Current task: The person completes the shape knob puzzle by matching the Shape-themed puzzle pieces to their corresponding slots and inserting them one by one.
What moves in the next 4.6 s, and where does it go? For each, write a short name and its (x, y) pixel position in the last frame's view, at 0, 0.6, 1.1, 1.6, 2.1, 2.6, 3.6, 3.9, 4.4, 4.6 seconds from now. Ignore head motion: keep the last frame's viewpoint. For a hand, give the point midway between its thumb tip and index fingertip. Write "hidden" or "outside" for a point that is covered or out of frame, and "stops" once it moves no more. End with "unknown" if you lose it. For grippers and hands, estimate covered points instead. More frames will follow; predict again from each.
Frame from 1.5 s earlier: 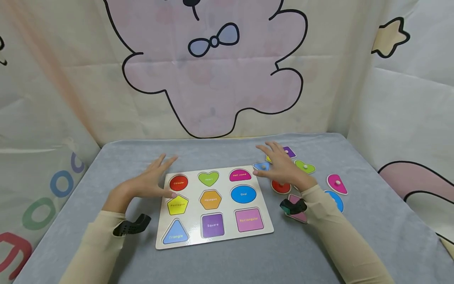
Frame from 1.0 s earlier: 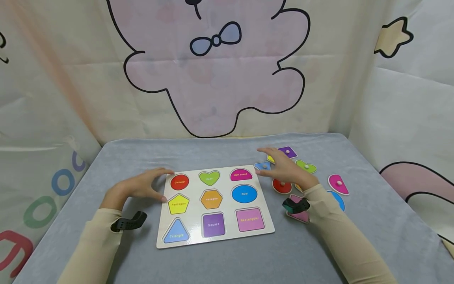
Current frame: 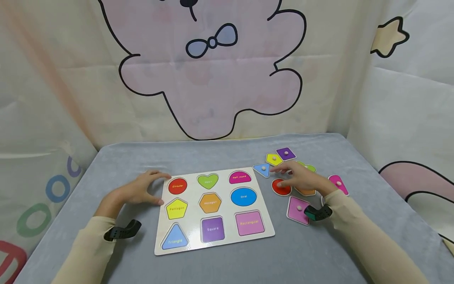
red circle puzzle piece: (282, 187) (282, 187) (279, 184) (270, 177) (254, 174) (246, 171) (219, 174) (209, 176) (194, 179) (190, 180)
right hand: (277, 179) (284, 187) (283, 184) (274, 178) (259, 174) (250, 171) (221, 174) (212, 177) (196, 180) (192, 180)

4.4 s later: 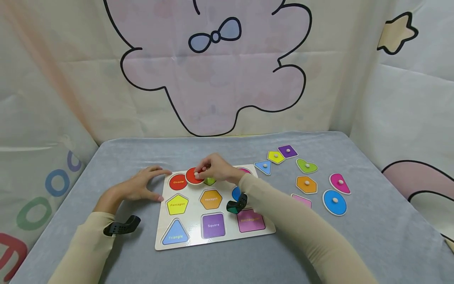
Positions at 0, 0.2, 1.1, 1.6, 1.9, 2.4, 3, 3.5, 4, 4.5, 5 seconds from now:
red circle puzzle piece: (195, 176) (191, 177) (177, 182) stops
right hand: (197, 177) (193, 176) (179, 181) (179, 182) (178, 182) (179, 175) (190, 169) (203, 170) (217, 171) (235, 169) (254, 162)

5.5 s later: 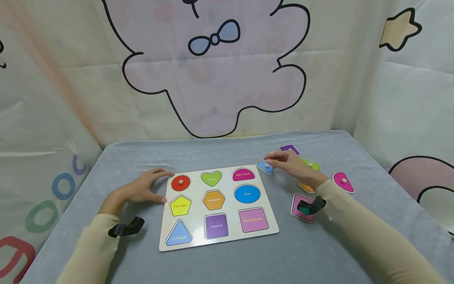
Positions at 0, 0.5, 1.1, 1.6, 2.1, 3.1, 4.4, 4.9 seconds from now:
green heart puzzle piece: (311, 165) (311, 165) (311, 165) (311, 165) (308, 165) (307, 166) (293, 162) (288, 164)
right hand: (270, 161) (287, 157) (305, 151) (312, 154) (312, 163) (313, 165) (299, 162) (294, 163)

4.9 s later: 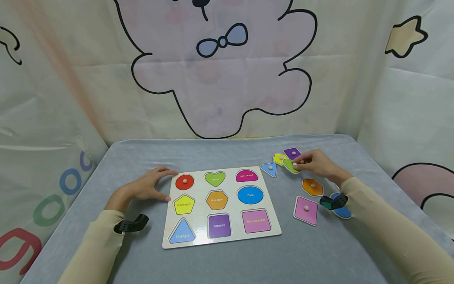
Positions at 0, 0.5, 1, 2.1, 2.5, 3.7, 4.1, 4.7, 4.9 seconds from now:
green heart puzzle piece: (292, 166) (282, 167) (273, 168) (251, 170) (241, 170) (218, 176) (214, 176) stops
right hand: (297, 165) (287, 166) (278, 168) (256, 169) (246, 169) (222, 175) (218, 176) stops

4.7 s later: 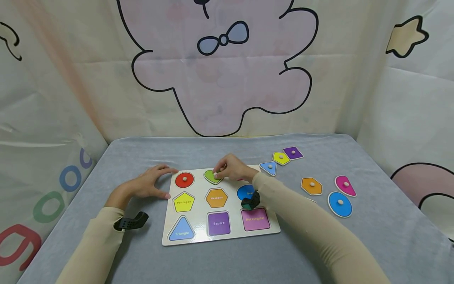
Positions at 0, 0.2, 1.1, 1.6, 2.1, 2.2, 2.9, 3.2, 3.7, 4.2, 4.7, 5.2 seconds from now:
right hand: (216, 177) (216, 177) (217, 173) (224, 170) (233, 170) (235, 170) (253, 169) (265, 169) (283, 170) (303, 169) (324, 170) (340, 175)

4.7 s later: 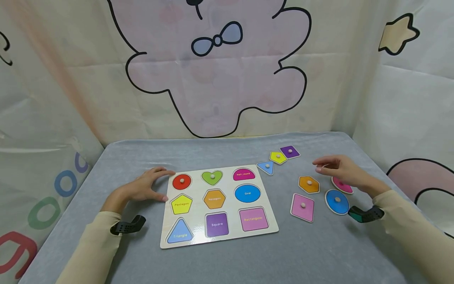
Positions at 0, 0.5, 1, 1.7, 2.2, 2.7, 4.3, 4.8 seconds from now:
magenta half-round puzzle piece: (342, 185) (342, 185) (342, 183) (342, 183) (341, 178) (333, 176) (289, 163) (280, 164)
right hand: (320, 168) (337, 173) (347, 179) (347, 183) (347, 177) (340, 175) (295, 162) (285, 163)

